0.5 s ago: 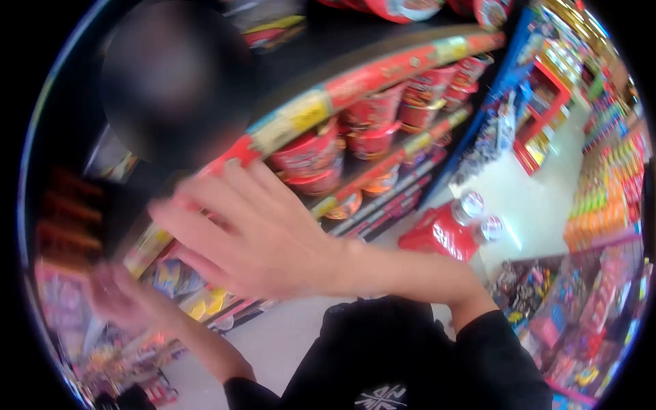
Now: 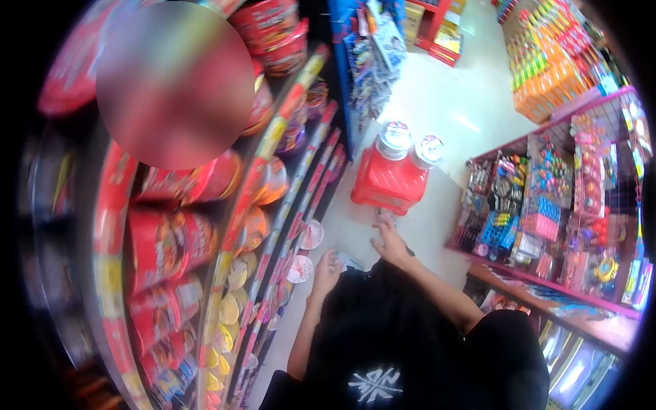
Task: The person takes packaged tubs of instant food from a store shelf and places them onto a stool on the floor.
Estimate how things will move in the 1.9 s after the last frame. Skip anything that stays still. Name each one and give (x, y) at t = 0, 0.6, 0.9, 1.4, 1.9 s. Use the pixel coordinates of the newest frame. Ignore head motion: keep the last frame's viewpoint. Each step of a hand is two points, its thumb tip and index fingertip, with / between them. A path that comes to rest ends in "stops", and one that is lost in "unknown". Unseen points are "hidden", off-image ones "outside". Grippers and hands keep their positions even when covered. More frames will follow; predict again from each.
clear instant food tub with printed lid: (429, 151) (429, 151) (430, 149) (428, 158) (405, 190)
left hand: (341, 262)/(335, 251) (404, 193)/(401, 190) (422, 162)/(413, 159) (428, 161)/(415, 156) (393, 197)/(384, 189)
right hand: (374, 240)/(376, 226) (438, 183)/(441, 177) (444, 149)/(450, 142) (441, 157)/(447, 151) (423, 190)/(429, 181)

